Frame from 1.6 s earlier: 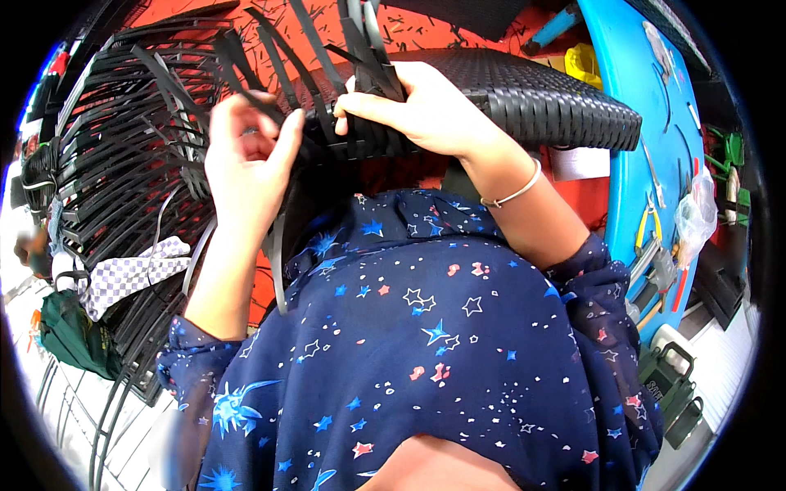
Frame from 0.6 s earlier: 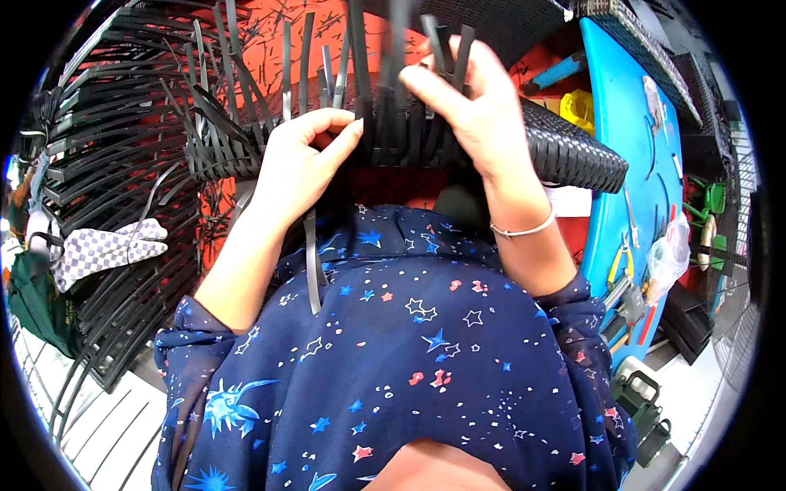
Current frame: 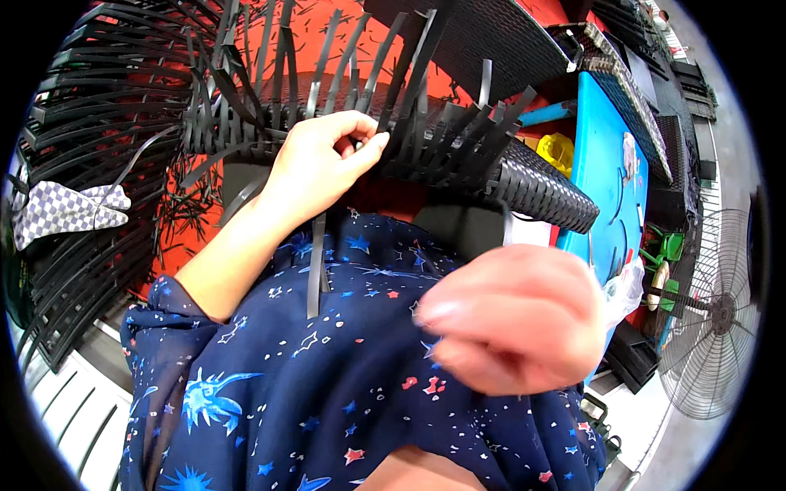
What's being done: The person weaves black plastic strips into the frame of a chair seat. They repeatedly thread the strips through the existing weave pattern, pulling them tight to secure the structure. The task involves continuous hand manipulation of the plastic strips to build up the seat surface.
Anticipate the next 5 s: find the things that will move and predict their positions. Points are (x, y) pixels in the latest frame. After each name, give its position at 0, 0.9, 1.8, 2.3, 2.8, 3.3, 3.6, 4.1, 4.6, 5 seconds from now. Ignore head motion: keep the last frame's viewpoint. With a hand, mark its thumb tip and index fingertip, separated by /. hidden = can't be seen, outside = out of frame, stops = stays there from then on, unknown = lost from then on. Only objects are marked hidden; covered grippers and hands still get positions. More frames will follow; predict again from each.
black woven chair seat: (399, 137) (429, 143) (464, 148) (421, 140) (420, 141) (444, 134) (445, 125) (446, 133) (429, 140) (423, 138)
left hand: (382, 142)/(370, 141) (372, 134)/(366, 135) (400, 67)/(397, 95) (388, 60)/(393, 52) (359, 145)/(355, 128) (381, 157)/(382, 180) (371, 133)/(341, 199) (382, 98)/(349, 182) (405, 19)/(413, 43) (338, 107)/(332, 104)
right hand: (411, 300)/(421, 283) (392, 92)/(392, 100) (400, 81)/(384, 89) (378, 115)/(364, 123) (383, 109)/(368, 124) (375, 101)/(365, 132) (374, 114)/(368, 130) (369, 118)/(363, 134) (373, 124)/(360, 132) (376, 125)/(364, 135)

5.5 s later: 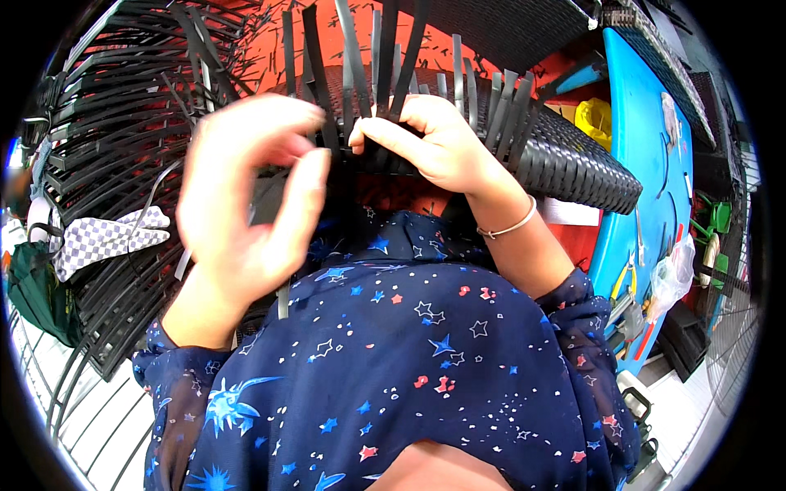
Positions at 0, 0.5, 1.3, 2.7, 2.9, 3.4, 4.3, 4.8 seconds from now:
black woven chair seat: (427, 129) (433, 128) (456, 109) (411, 134) (407, 123) (418, 118) (401, 117) (437, 116)
left hand: (313, 144)/(310, 109) (345, 125)/(345, 120) (332, 108)/(333, 137) (240, 62)/(245, 51) (273, 102)/(265, 85) (312, 94)/(298, 80) (312, 98)/(295, 83) (272, 90)/(236, 56)
right hand: (368, 129)/(359, 141) (363, 131)/(361, 144) (356, 130)/(360, 153) (352, 130)/(359, 142) (372, 127)/(379, 141) (422, 118)/(420, 133) (411, 121)/(410, 110) (393, 104)/(397, 103)

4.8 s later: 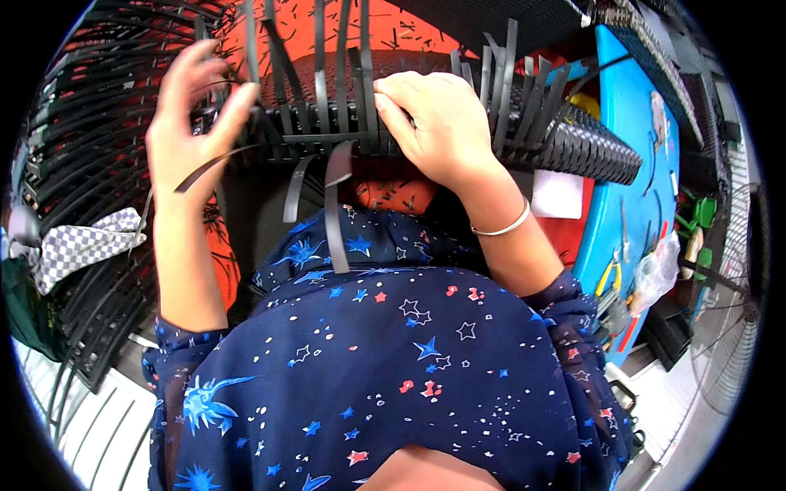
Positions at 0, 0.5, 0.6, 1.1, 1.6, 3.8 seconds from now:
black woven chair seat: (424, 113) (451, 119) (458, 119) (461, 122) (470, 114) (449, 97)
left hand: (247, 85)/(208, 48) (359, 105)/(349, 89) (354, 101)/(344, 87) (380, 71)/(361, 115) (375, 47)/(347, 81) (372, 76)/(345, 113)
right hand: (378, 100)/(381, 99) (371, 99)/(379, 102) (369, 100)/(377, 102) (359, 107)/(374, 107) (354, 110)/(375, 112) (366, 122)/(371, 102)

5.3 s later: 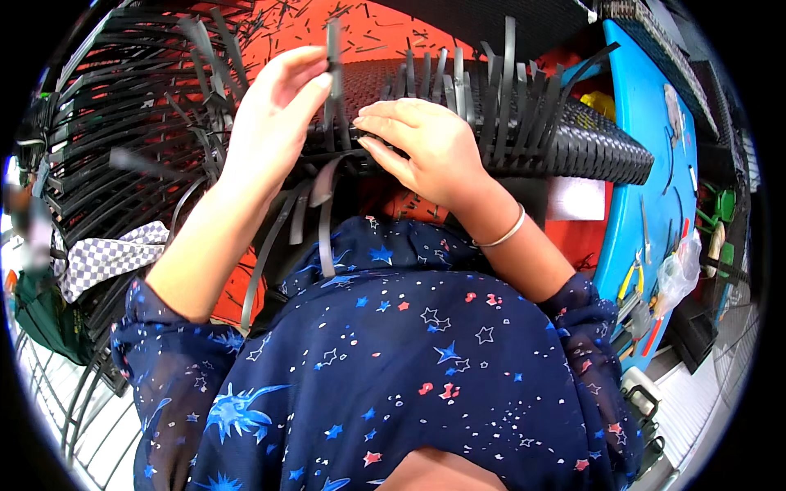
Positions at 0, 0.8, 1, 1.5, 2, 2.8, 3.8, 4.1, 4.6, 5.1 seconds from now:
black woven chair seat: (436, 120) (454, 123) (456, 126) (456, 126) (424, 122) (431, 130) (443, 119) (422, 118) (430, 115) (419, 119)
left hand: (332, 78)/(332, 57) (355, 106)/(355, 128) (357, 77)/(363, 103) (350, 60)/(342, 84) (356, 49)/(371, 66) (363, 143)/(371, 137) (355, 42)/(376, 72) (385, 55)/(400, 81) (358, 51)/(362, 34) (313, 126)/(303, 108)

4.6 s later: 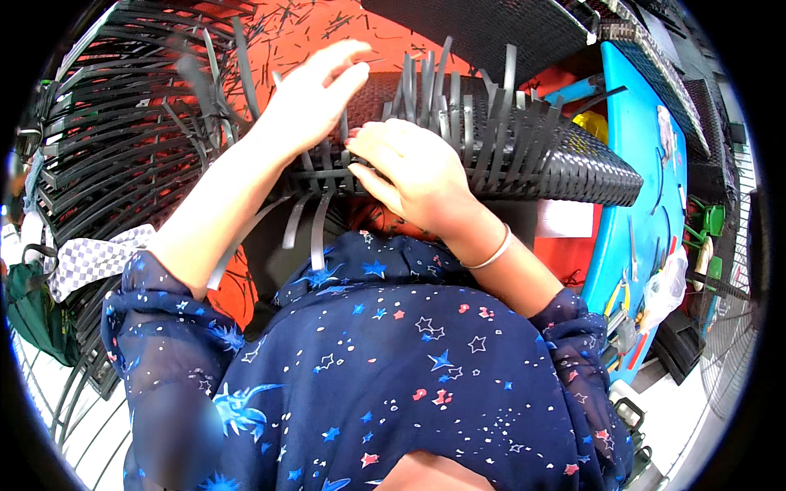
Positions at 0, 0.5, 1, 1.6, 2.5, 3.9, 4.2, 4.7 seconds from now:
black woven chair seat: (430, 140) (419, 143) (437, 145) (445, 144) (426, 128) (438, 150) (439, 140) (445, 132)
left hand: (365, 73)/(370, 55) (317, 143)/(308, 124) (333, 130)/(330, 103) (345, 134)/(335, 124) (347, 98)/(340, 151) (325, 196)/(344, 165) (353, 169)/(363, 186) (364, 146)/(325, 216)
right hand: (360, 169)/(357, 144) (361, 167)/(361, 145) (362, 167)/(365, 146) (360, 166)/(367, 131) (356, 189)/(366, 150) (361, 171)/(359, 149) (366, 176)/(362, 152) (361, 175)/(369, 159)

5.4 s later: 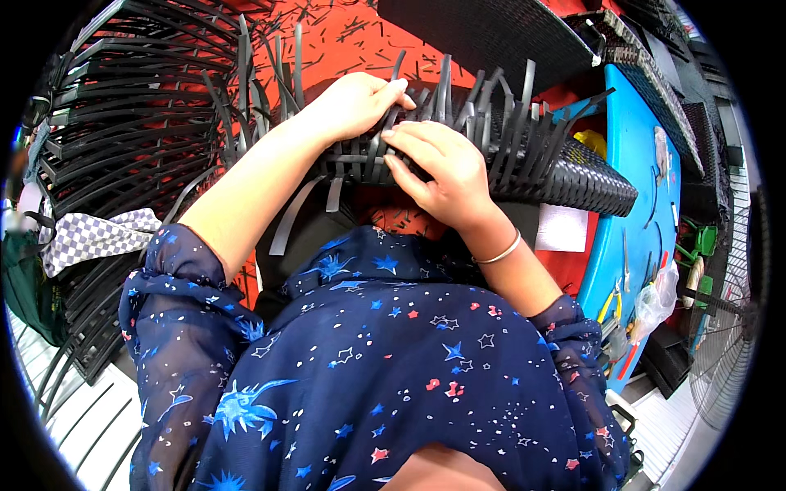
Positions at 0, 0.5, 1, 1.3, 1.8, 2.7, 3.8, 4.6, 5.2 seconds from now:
black woven chair seat: (427, 140) (435, 143) (443, 147) (441, 135) (444, 135) (438, 142) (460, 150) (463, 142) (452, 127)
left hand: (405, 90)/(403, 107) (362, 84)/(374, 57) (346, 176)/(355, 166) (370, 122)/(375, 177) (386, 135)/(342, 201) (365, 111)/(353, 76) (346, 112)/(338, 101) (380, 158)/(380, 145) (400, 128)/(376, 158)
right hand: (391, 161)/(391, 142) (371, 159)/(372, 137) (374, 159)/(374, 138) (377, 166)/(375, 139) (378, 159)/(378, 140) (370, 167)/(366, 146) (365, 164)/(366, 139) (367, 171)/(381, 146) (362, 190)/(371, 137)

